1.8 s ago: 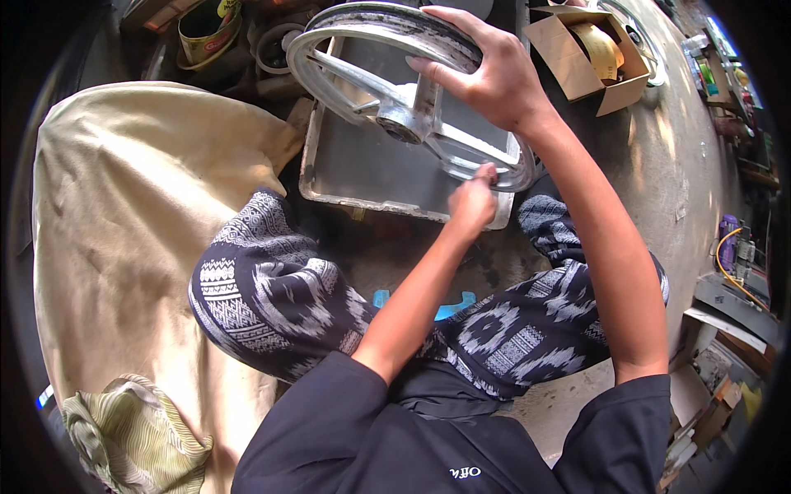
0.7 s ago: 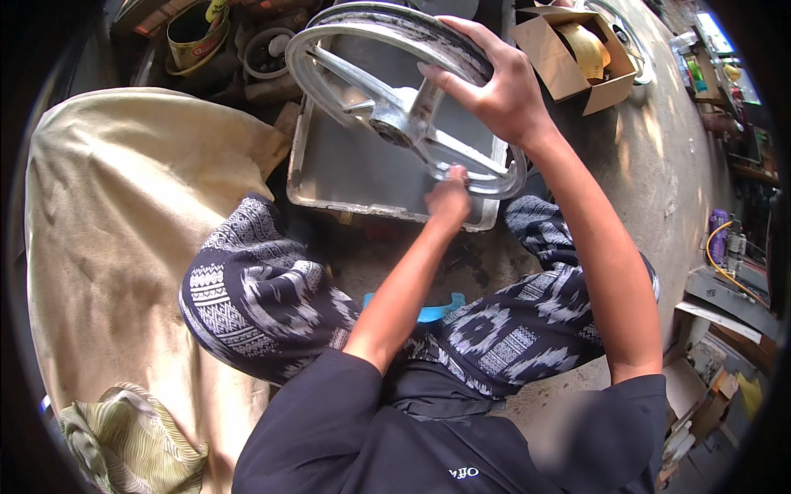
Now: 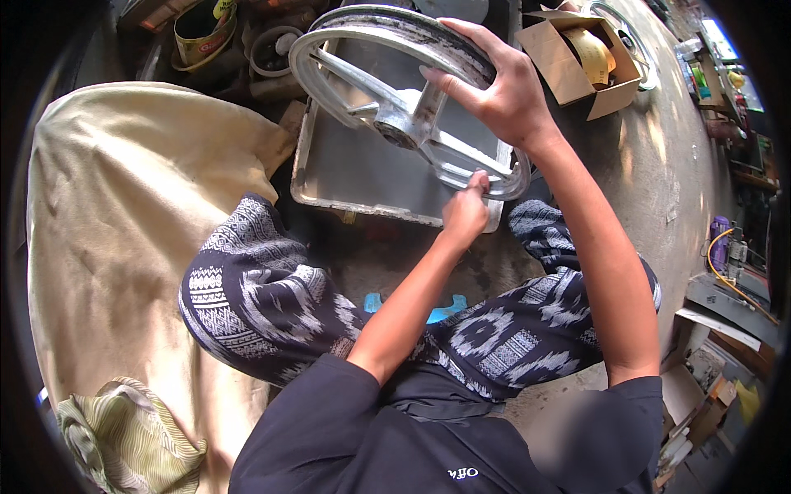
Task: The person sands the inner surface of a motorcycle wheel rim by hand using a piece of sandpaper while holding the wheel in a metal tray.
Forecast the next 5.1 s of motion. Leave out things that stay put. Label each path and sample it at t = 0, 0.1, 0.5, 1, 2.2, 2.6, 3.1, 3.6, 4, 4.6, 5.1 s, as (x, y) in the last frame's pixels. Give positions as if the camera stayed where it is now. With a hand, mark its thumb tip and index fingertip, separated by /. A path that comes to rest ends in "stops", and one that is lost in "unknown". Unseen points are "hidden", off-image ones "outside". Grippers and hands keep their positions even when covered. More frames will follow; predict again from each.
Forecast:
silver motorcycle wheel rim: (408, 117) (402, 120) (410, 117) (405, 117) (412, 112) (399, 116) (417, 119) (436, 130) (432, 127) (429, 124) (419, 128)
piece of reddish sandpaper: (482, 183) (488, 185) (496, 185) (473, 185) (448, 174) (458, 179) (474, 142) (500, 199) (508, 200) (514, 197) (372, 124)
left hand: (478, 199)/(483, 189) (483, 197)/(489, 183) (490, 203)/(499, 191) (473, 196)/(478, 191) (450, 179)/(449, 176) (457, 185)/(462, 178) (470, 159)/(477, 150) (499, 219)/(494, 211) (507, 220)/(507, 210) (506, 214)/(509, 198) (383, 127)/(402, 119)
right hand: (436, 76)/(444, 26) (430, 79)/(439, 28) (440, 79)/(450, 27) (447, 81)/(457, 31) (451, 75)/(460, 28) (422, 84)/(433, 28) (455, 95)/(467, 42) (497, 136)/(519, 91) (493, 133)/(513, 85) (491, 122)/(512, 77) (470, 141)/(485, 96)

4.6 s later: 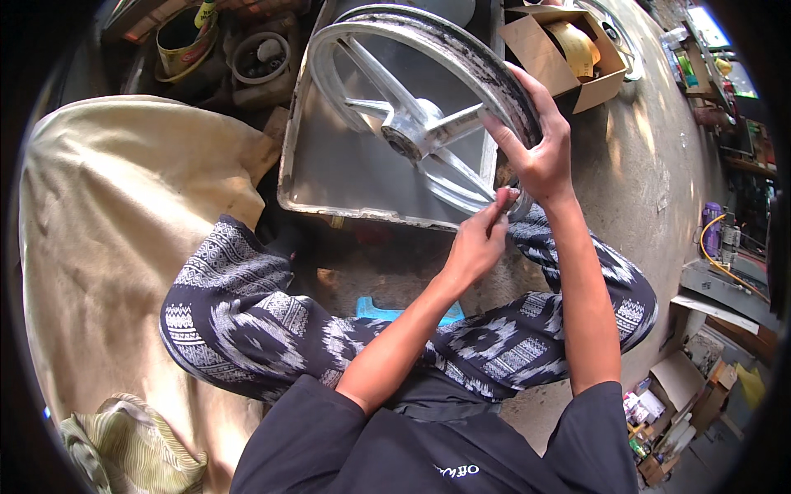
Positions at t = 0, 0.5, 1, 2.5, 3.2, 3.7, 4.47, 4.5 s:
silver motorcycle wheel rim: (415, 126) (405, 128) (381, 130) (388, 125) (408, 132) (408, 135) (416, 132) (415, 133)
piece of reddish sandpaper: (508, 198) (356, 126) (334, 136) (469, 191) (444, 211) (421, 218) (384, 181) (387, 183)
left hand: (500, 217)/(502, 199) (367, 128)/(387, 119) (347, 131)/(350, 125) (476, 209)/(468, 197) (440, 200)/(447, 206) (423, 205)/(425, 203) (388, 177)/(380, 175) (390, 176)/(382, 175)
right hand: (483, 121)/(505, 71) (461, 144)/(476, 93) (453, 174)/(466, 127) (410, 64)/(449, 33) (437, 77)/(468, 45) (423, 82)/(460, 42) (410, 80)/(445, 37) (413, 79)/(448, 37)

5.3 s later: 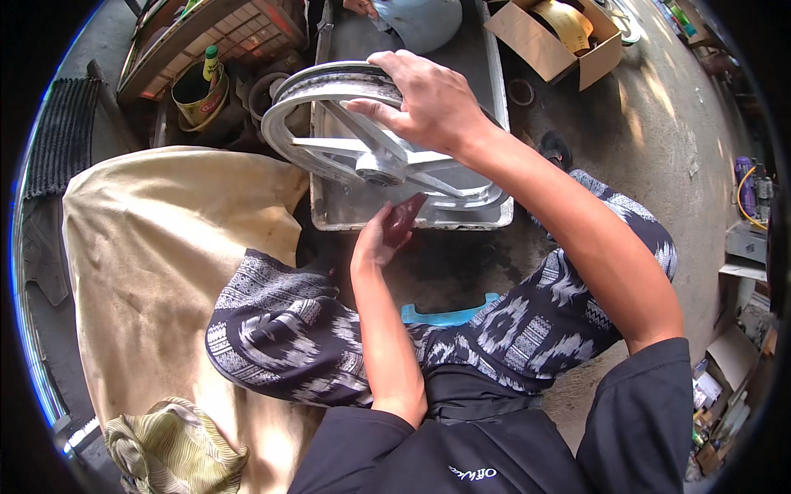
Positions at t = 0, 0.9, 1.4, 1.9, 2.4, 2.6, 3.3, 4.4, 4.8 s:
silver motorcycle wheel rim: (384, 154) (395, 147) (402, 145) (401, 142) (407, 140) (407, 140) (409, 137) (399, 139) (399, 139)
piece of reddish sandpaper: (404, 216) (423, 211) (436, 215) (448, 214) (453, 201) (450, 203) (496, 212) (484, 206) (489, 204)
left hand: (388, 202)/(400, 205) (426, 219)/(426, 219) (437, 213)/(431, 215) (450, 207)/(448, 204) (459, 208)/(460, 205) (455, 203)/(447, 207) (493, 196)/(486, 190) (487, 195)/(479, 189) (505, 215)/(497, 189)
right hand: (348, 111)/(376, 65) (361, 98)/(389, 54) (365, 96)/(392, 51) (362, 94)/(387, 49) (370, 90)/(395, 48) (369, 89)/(395, 49) (371, 86)/(399, 46) (367, 85)/(401, 40) unknown

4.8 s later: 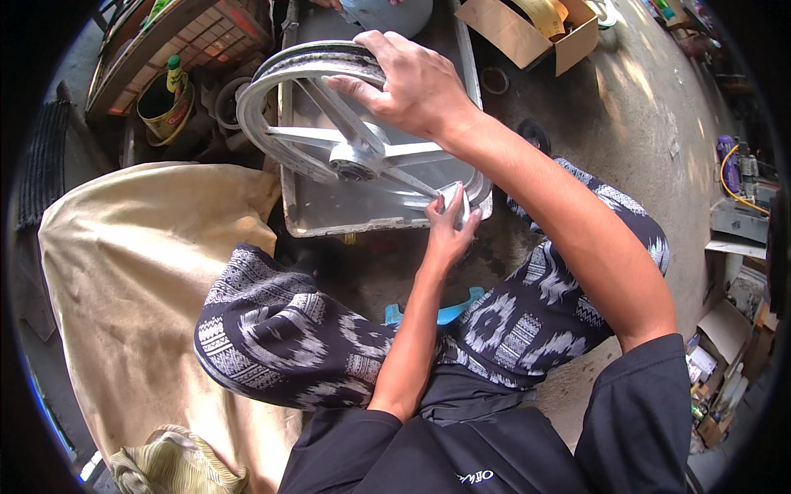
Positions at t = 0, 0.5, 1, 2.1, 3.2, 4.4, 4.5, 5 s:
silver motorcycle wheel rim: (356, 145) (356, 146) (355, 149) (349, 162) (350, 176) stops
piece of reddish sandpaper: (455, 204) (453, 201) (452, 204) (453, 209) (454, 213) (453, 220) (452, 210) (452, 210)
left hand: (471, 214)/(462, 188) (464, 211)/(457, 190) (462, 221)/(456, 197) (460, 223)/(459, 195) (461, 230)/(465, 204) stops

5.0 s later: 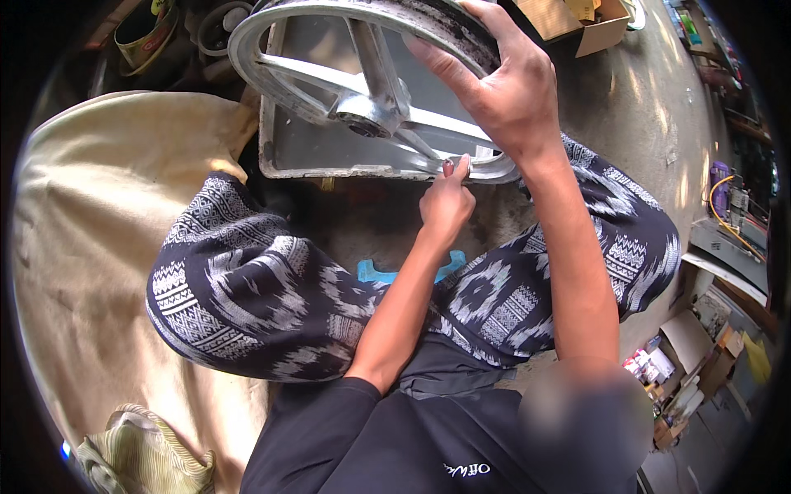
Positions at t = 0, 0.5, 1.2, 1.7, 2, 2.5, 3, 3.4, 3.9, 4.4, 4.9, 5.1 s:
piece of reddish sandpaper: (454, 165) (452, 166) (456, 164) (445, 169) (448, 162) (448, 164) (453, 165) (446, 165) (472, 163) (471, 163) stops
left hand: (459, 192)/(464, 163) (457, 187)/(460, 162) (455, 189)/(464, 163) (444, 185)/(453, 162) (448, 179)/(456, 158) (452, 184)/(459, 157) (459, 185)/(463, 160) (450, 181)/(460, 155) (473, 189)/(477, 158) (474, 190)/(474, 157) (471, 181)/(474, 155) (470, 183)/(474, 156)
right hand: (423, 54)/(457, 10) (416, 51)/(452, 7) (402, 56)/(444, 14) (402, 53)/(449, 11) (394, 52)/(440, 5) (394, 52)/(442, 4) (409, 50)/(455, 6) (400, 49)/(446, 9) stops

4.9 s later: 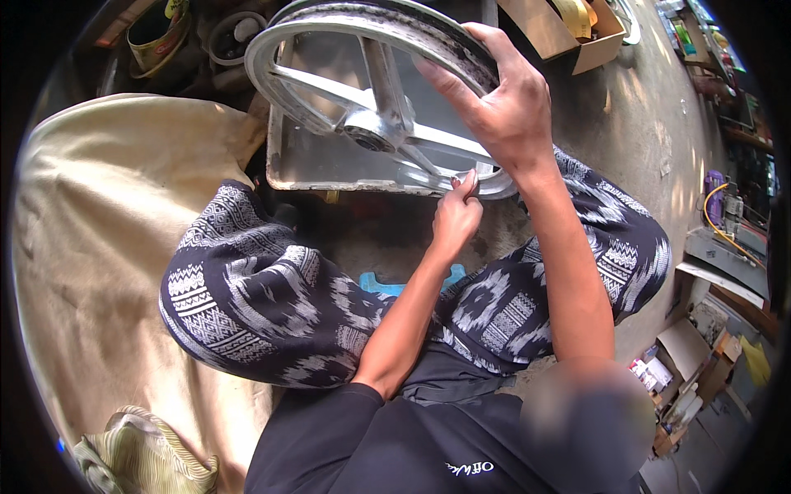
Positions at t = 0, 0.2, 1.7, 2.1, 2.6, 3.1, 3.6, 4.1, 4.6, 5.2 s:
piece of reddish sandpaper: (463, 180) (468, 180) (472, 176) (484, 178) (478, 177) (476, 178) (473, 180) (472, 179) (469, 181) (481, 176)
left hand: (473, 197)/(476, 172) (471, 199)/(476, 173) (484, 202)/(489, 169) (494, 204)/(501, 164) (489, 204)/(492, 171) (483, 202)/(488, 168) (481, 206)/(486, 168) (484, 204)/(487, 168) (479, 205)/(479, 178) (490, 205)/(493, 171)

